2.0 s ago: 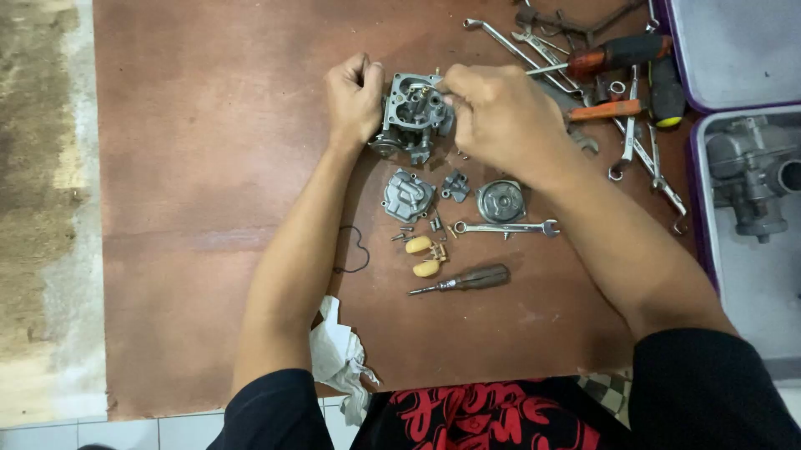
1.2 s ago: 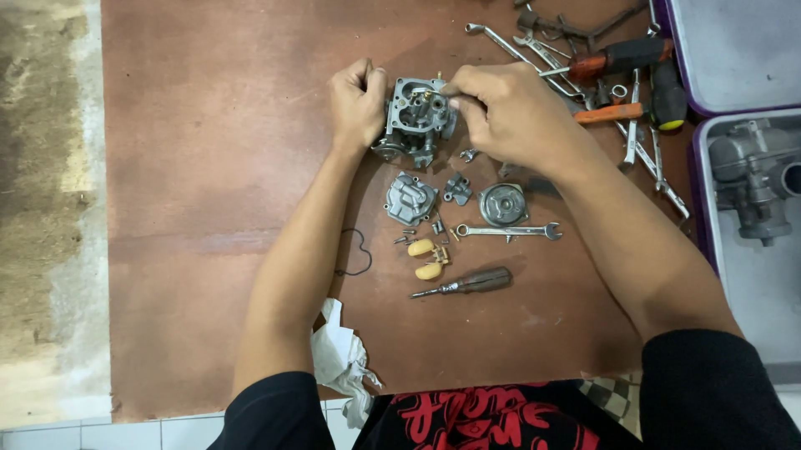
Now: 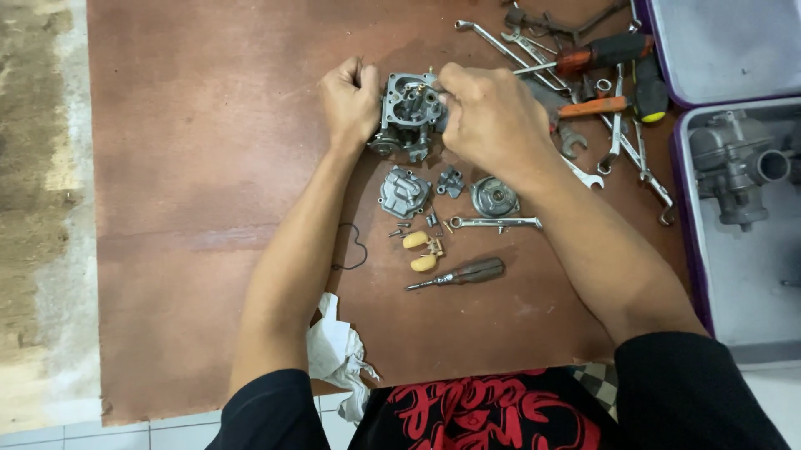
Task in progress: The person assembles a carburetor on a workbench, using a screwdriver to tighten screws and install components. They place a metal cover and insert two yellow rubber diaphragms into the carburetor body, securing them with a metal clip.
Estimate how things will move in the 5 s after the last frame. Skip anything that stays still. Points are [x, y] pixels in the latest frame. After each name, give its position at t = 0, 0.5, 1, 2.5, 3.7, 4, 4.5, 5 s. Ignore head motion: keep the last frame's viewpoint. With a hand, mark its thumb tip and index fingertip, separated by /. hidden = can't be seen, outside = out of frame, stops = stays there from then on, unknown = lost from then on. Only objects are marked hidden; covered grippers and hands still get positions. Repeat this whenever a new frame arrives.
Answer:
small screwdriver with red shaft and clear handle: [438, 93] [439, 91] [440, 90] [456, 76] [511, 82] [511, 78] [517, 75] [518, 72]
left hand: [367, 70]/[365, 96] [365, 72]/[365, 95] [365, 72]/[360, 97] [372, 73]/[370, 97] [378, 72]/[371, 93] [381, 70]/[373, 90] [383, 69]/[375, 94] [385, 76]/[376, 100]
right hand: [461, 94]/[447, 96] [452, 97]/[446, 95] [451, 98]/[443, 90] [456, 88]/[443, 76] [513, 98]/[509, 91] [510, 101]/[513, 96] [512, 105]/[511, 94] [519, 106]/[521, 96]

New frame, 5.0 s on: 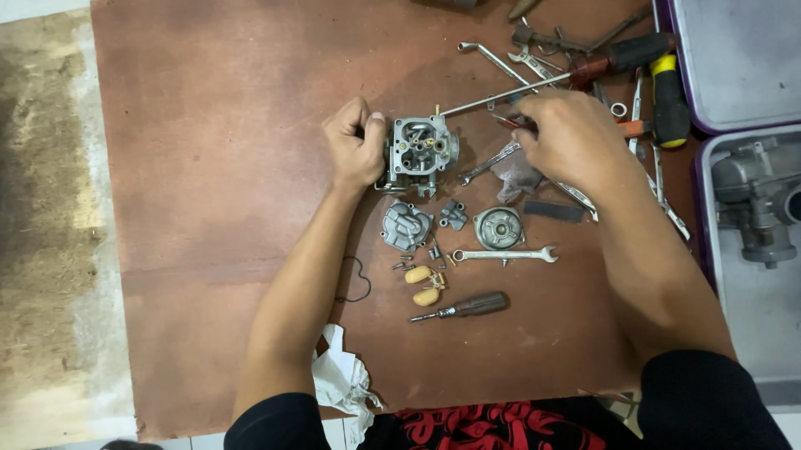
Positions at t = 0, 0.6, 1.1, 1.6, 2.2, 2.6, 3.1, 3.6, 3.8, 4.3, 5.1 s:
gray metal carburetor body: [419, 153] [417, 148] [414, 148] [413, 149] [410, 148] [409, 146] [404, 152] [407, 146] [408, 145] [409, 144] [400, 161]
small screwdriver with red shaft and clear handle: [516, 122] [524, 127] [546, 139] stops
thin black rubber gasket: [353, 279] [353, 279] [353, 279] [353, 279] [336, 285] [337, 282] [418, 156] [436, 131] [448, 119] [444, 115] [430, 120]
left hand: [380, 113]/[373, 137] [374, 113]/[364, 134] [373, 110]/[364, 131] [378, 109]/[367, 131] [374, 104]/[367, 129] [369, 101]/[374, 125] [370, 99]/[371, 132] [368, 97]/[371, 124] [370, 96]/[371, 123] [370, 93]/[369, 120] [371, 97]/[372, 114]
right hand: [525, 140]/[528, 127] [527, 139]/[520, 111] [459, 224]/[431, 195] [404, 281]/[381, 258] [364, 297]/[368, 294] [360, 291]/[363, 288] [433, 172]/[429, 167] [469, 125]/[456, 118] [486, 110]/[469, 98] [465, 89]/[451, 89] [392, 128]/[391, 128]

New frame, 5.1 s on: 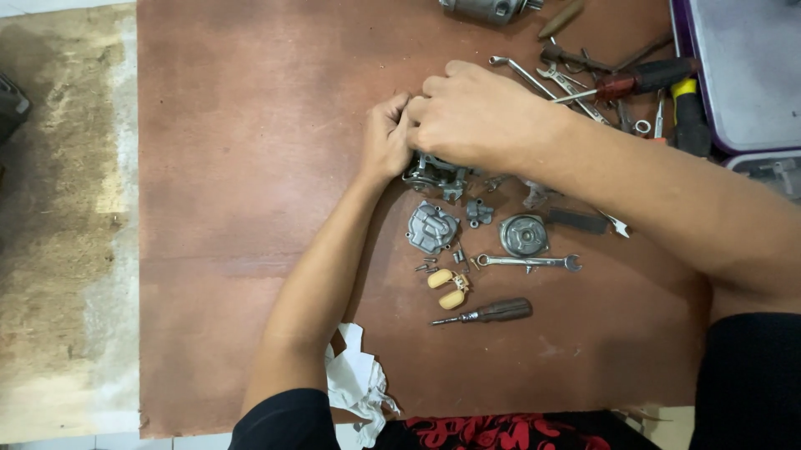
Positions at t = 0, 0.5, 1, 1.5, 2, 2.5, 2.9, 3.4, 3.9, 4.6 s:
gray metal carburetor body: [438, 170] [446, 152] stops
right hand: [439, 135]/[437, 135] [477, 152]/[486, 81] [493, 160]/[482, 119] [496, 159]/[475, 105] [491, 172]/[473, 90] [469, 173]/[459, 114] [457, 175]/[461, 114] [468, 178]/[465, 106] [496, 162]/[481, 92] [479, 161]/[470, 96]

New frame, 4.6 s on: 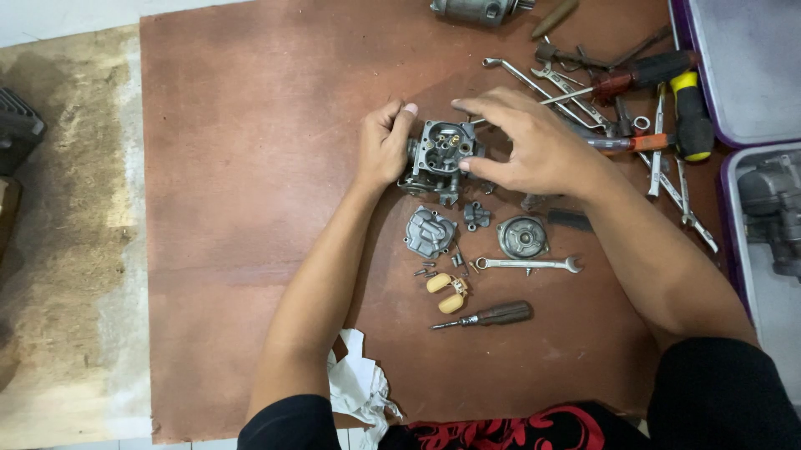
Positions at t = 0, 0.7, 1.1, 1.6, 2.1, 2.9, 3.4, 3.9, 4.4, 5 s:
round metal cover: [522, 238] [522, 238] [522, 236] [542, 195] [526, 216] stops
angular gray metal float bowl: [431, 233] [431, 233] [431, 233] [431, 233] [431, 233] [428, 236] [483, 176] [490, 173] [515, 162] [548, 135]
right hand: [469, 166]/[456, 103] [522, 236]/[511, 187] [528, 260]/[518, 214] [576, 207]/[527, 167] [536, 241]/[530, 204] [447, 244]/[429, 233] [517, 163]/[488, 138] [520, 155]/[491, 137] [551, 144]/[519, 110] [595, 131]/[573, 81]

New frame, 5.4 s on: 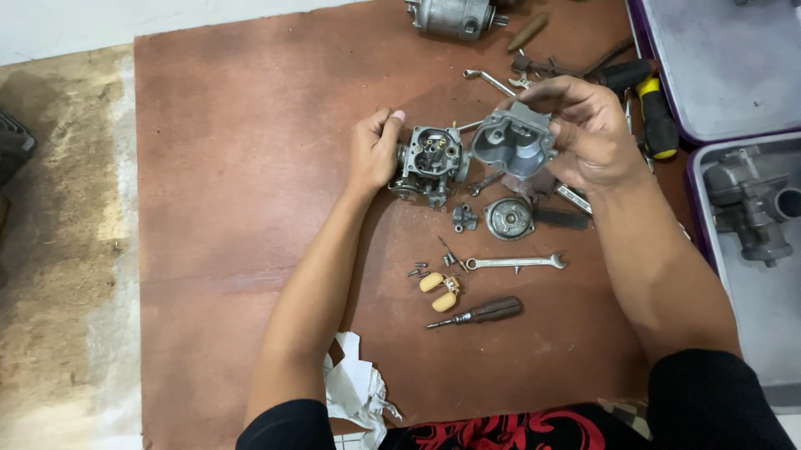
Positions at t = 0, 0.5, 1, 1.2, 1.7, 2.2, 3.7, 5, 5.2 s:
thin black rubber gasket: [434, 151] [434, 151] [434, 151] [434, 151] [434, 151] [434, 151] [433, 161] [452, 137] [453, 136]
angular gray metal float bowl: [513, 140] [443, 216] [399, 238] stops
left hand: [398, 117]/[401, 140] [395, 119]/[401, 145] [397, 125]/[392, 152] [401, 127]/[390, 154] [406, 132]/[391, 157] stops
right hand: [551, 135]/[529, 96] [460, 222]/[448, 192] [401, 252]/[386, 242] [401, 243]/[386, 237] [398, 242]/[396, 232] [436, 211]/[451, 212] [453, 193]/[452, 178] [480, 135]/[478, 128] [482, 132]/[478, 128]

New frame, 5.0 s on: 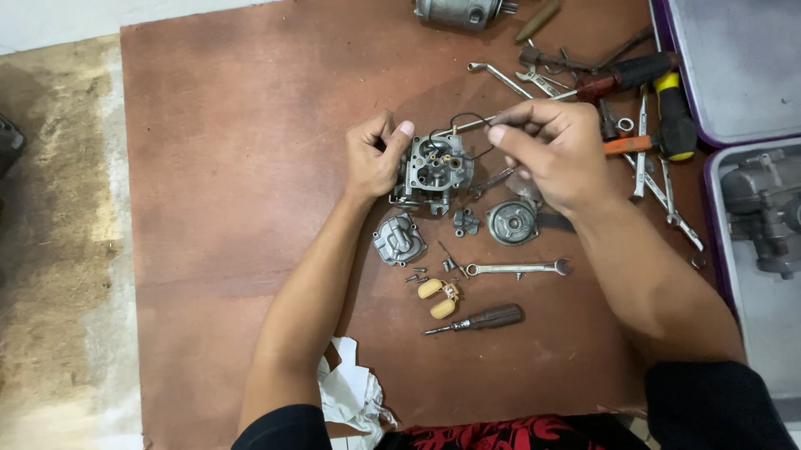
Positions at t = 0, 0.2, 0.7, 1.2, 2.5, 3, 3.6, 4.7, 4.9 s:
thin black rubber gasket: [462, 136] [462, 135] [466, 142] [454, 155] [444, 157] stops
left hand: [413, 124]/[395, 154] [412, 124]/[394, 154] [411, 123]/[394, 152] [412, 122]/[394, 151] [414, 121]/[397, 151] [412, 122]/[393, 151] [406, 108]/[398, 141] [410, 102]/[403, 135] [408, 101]/[403, 134]
right hand: [493, 134]/[491, 126] [496, 133]/[492, 127] [494, 135]/[491, 130] [484, 141]/[480, 137] [469, 131]/[461, 129] [486, 162]/[488, 137] [486, 181]/[477, 162] [411, 250]/[400, 229] [417, 246]/[393, 210]

